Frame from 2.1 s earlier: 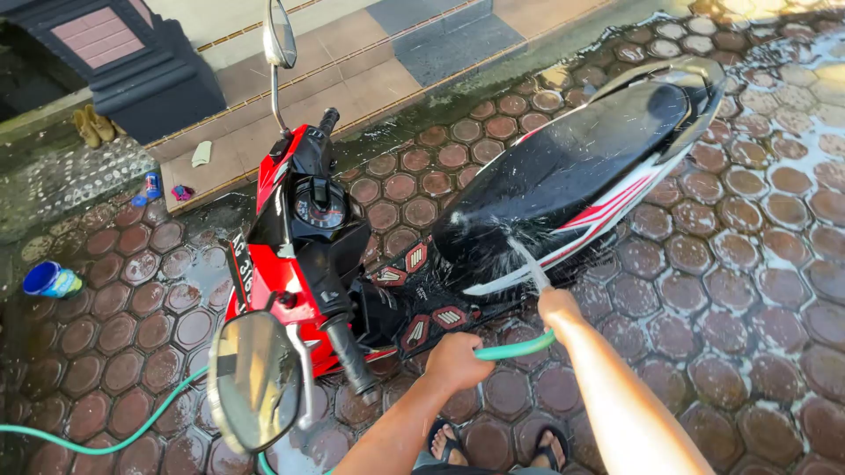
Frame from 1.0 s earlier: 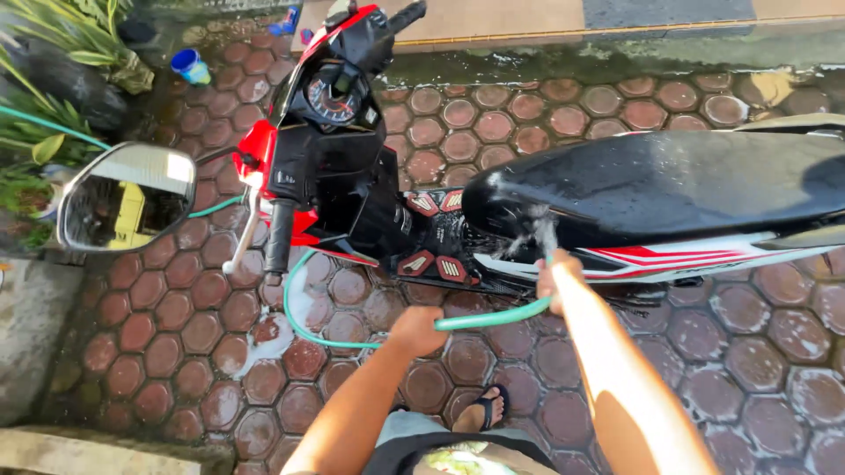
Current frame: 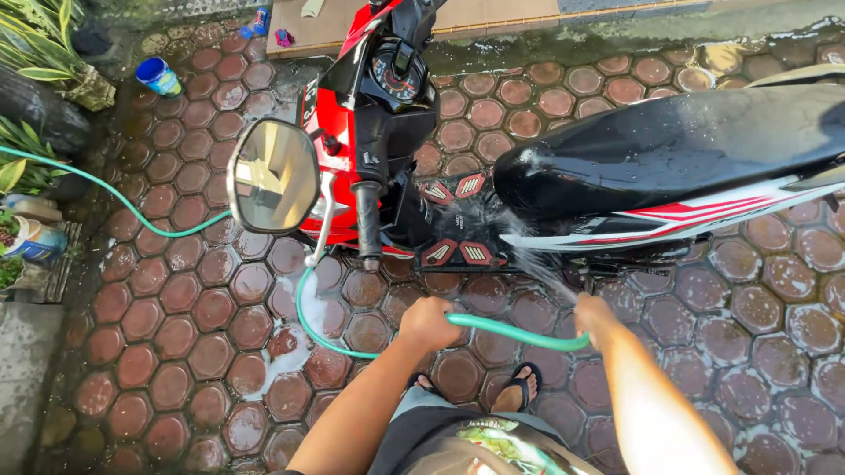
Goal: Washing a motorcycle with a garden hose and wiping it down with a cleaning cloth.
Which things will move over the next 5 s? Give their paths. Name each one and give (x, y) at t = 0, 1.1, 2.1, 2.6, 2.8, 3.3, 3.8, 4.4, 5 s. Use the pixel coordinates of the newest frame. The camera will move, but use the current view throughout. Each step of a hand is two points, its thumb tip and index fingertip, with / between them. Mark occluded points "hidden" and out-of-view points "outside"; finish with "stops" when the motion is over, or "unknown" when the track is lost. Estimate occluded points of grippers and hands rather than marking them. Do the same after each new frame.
green garden hose: (512, 332) (482, 303) (482, 298) (485, 299) (485, 300) (490, 303) (494, 303) (498, 320) (496, 301)
left hand: (453, 326)/(451, 324) (429, 327)/(419, 334) (438, 334)/(422, 343) (437, 339)/(423, 347) (436, 339)/(424, 345) (439, 339)/(429, 346) (440, 338)/(427, 345) (437, 336)/(426, 347) (459, 331)/(442, 342)
right hand: (579, 296)/(574, 312) (502, 193)/(509, 216) (498, 193)/(505, 199) (502, 193)/(512, 203) (502, 192)/(512, 205) (520, 192)/(518, 217) (517, 166)/(520, 182) (489, 199)/(488, 202) (507, 181)/(515, 200)

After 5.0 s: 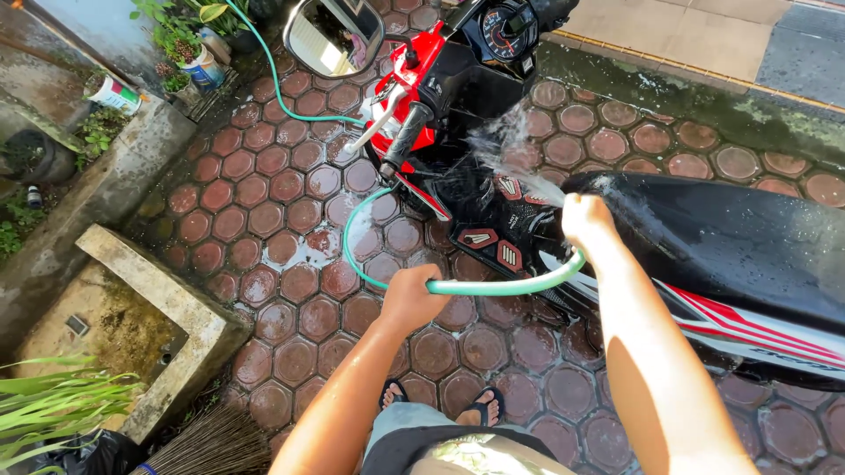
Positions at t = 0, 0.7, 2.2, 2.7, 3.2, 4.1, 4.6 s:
green garden hose: (502, 288) (500, 285) (506, 328) (494, 326) (457, 261) (436, 246) (536, 232)
left hand: (453, 287)/(435, 288) (450, 278)/(428, 287) (486, 316)/(464, 315) (471, 308)/(450, 310) (422, 261)/(412, 261) (461, 262)/(444, 262) (496, 288)/(475, 282)
right hand: (574, 194)/(573, 218) (575, 189)/(572, 209) (566, 290)/(559, 297) (556, 293)/(547, 305) (533, 187)/(523, 193) (409, 129)/(408, 106) (587, 112)/(592, 117)

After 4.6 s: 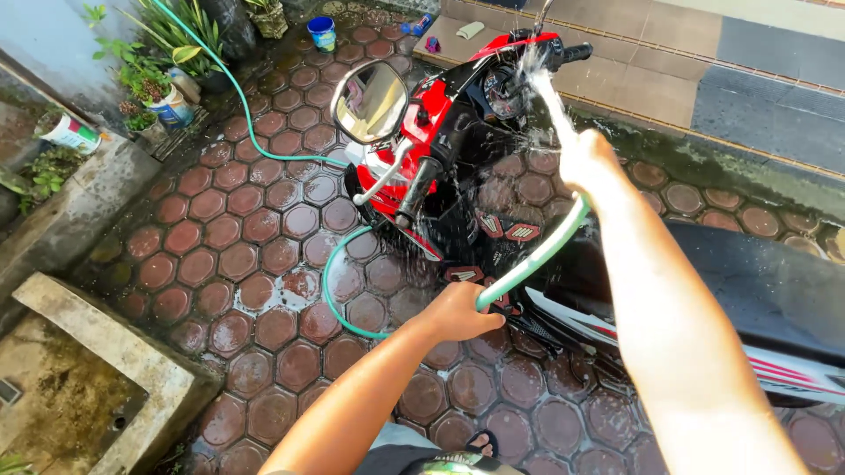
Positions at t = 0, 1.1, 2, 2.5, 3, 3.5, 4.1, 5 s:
green garden hose: (531, 265) (574, 295) (586, 398) (557, 423) (574, 439) (670, 471) outside (554, 429)
left hand: (499, 322)/(477, 317) (515, 313)/(496, 318) (539, 349)/(527, 343) (525, 369)/(511, 359) (537, 383)/(527, 376) (618, 448)/(599, 437) (597, 453)/(576, 441) (520, 389)/(508, 380)
right hand: (568, 154)/(573, 158) (622, 177)/(623, 188) (712, 407)/(702, 402) (665, 462)/(657, 455) (679, 474)/(677, 463) outside/(839, 474) (704, 422)/(696, 427) (641, 445)/(626, 446)

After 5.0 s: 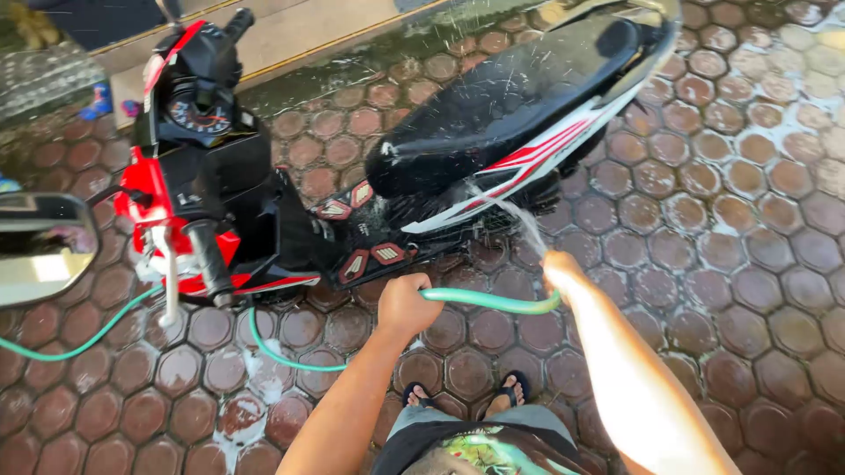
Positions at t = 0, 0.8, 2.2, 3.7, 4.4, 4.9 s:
green garden hose: (488, 301) (597, 268) (629, 264) (629, 264) (638, 257) (650, 258)
left hand: (440, 298)/(427, 301) (575, 275)/(564, 278) (640, 274)/(628, 287) (611, 273)/(601, 281) (632, 265)/(619, 271) (640, 264)/(618, 281)
right hand: (545, 256)/(539, 266) (623, 232)/(622, 242) (615, 216)/(624, 223) (636, 200)/(637, 212) (641, 201)/(636, 208) (676, 185)/(669, 196)

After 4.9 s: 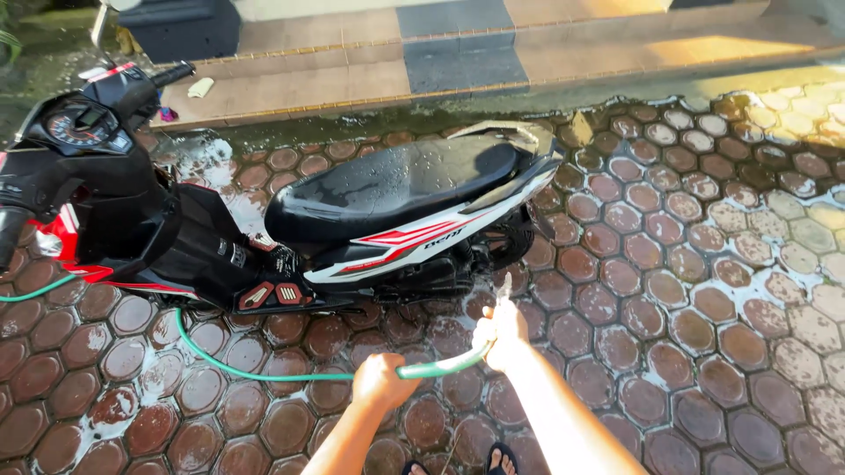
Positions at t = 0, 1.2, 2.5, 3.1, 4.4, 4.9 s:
green garden hose: (442, 367) (514, 417) (513, 386) (482, 409) (427, 393) (381, 375)
left hand: (424, 369)/(401, 380) (485, 413)/(469, 429) (492, 395)/(483, 394) (456, 424)/(450, 423) (328, 451)/(319, 446) (268, 446)/(252, 463)
right hand: (500, 302)/(487, 311) (548, 341)/(546, 353) (559, 338)/(564, 350) (500, 339)/(505, 353) (509, 307)/(506, 316) (470, 319)/(478, 327)

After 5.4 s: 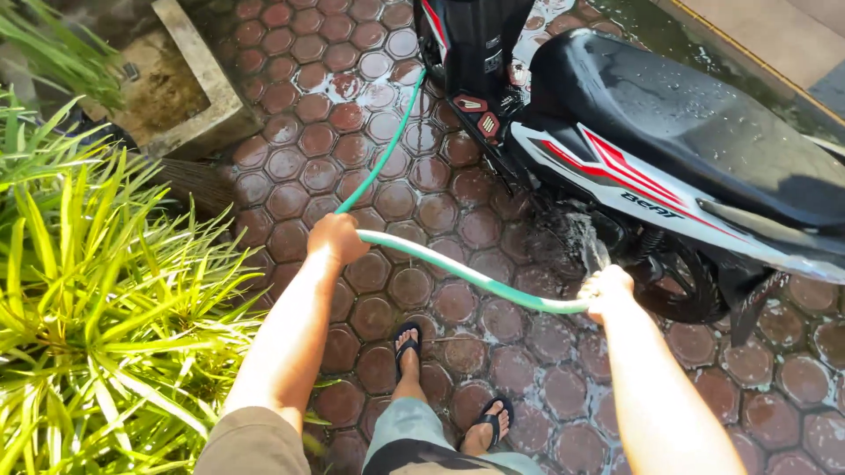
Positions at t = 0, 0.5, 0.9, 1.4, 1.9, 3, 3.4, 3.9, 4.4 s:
green garden hose: (465, 272) (435, 184) (368, 124) (323, 48) (286, 10) outside outside outside outside
left hand: (365, 239)/(356, 235) (344, 150)/(335, 148) (281, 80)/(276, 82) (236, 1)/(237, 1) outside outside outside outside outside
right hand: (606, 267)/(611, 280) (557, 186)/(549, 194) (488, 114)/(482, 119) (427, 57)/(427, 64) (392, 30)/(387, 34) outside outside outside outside

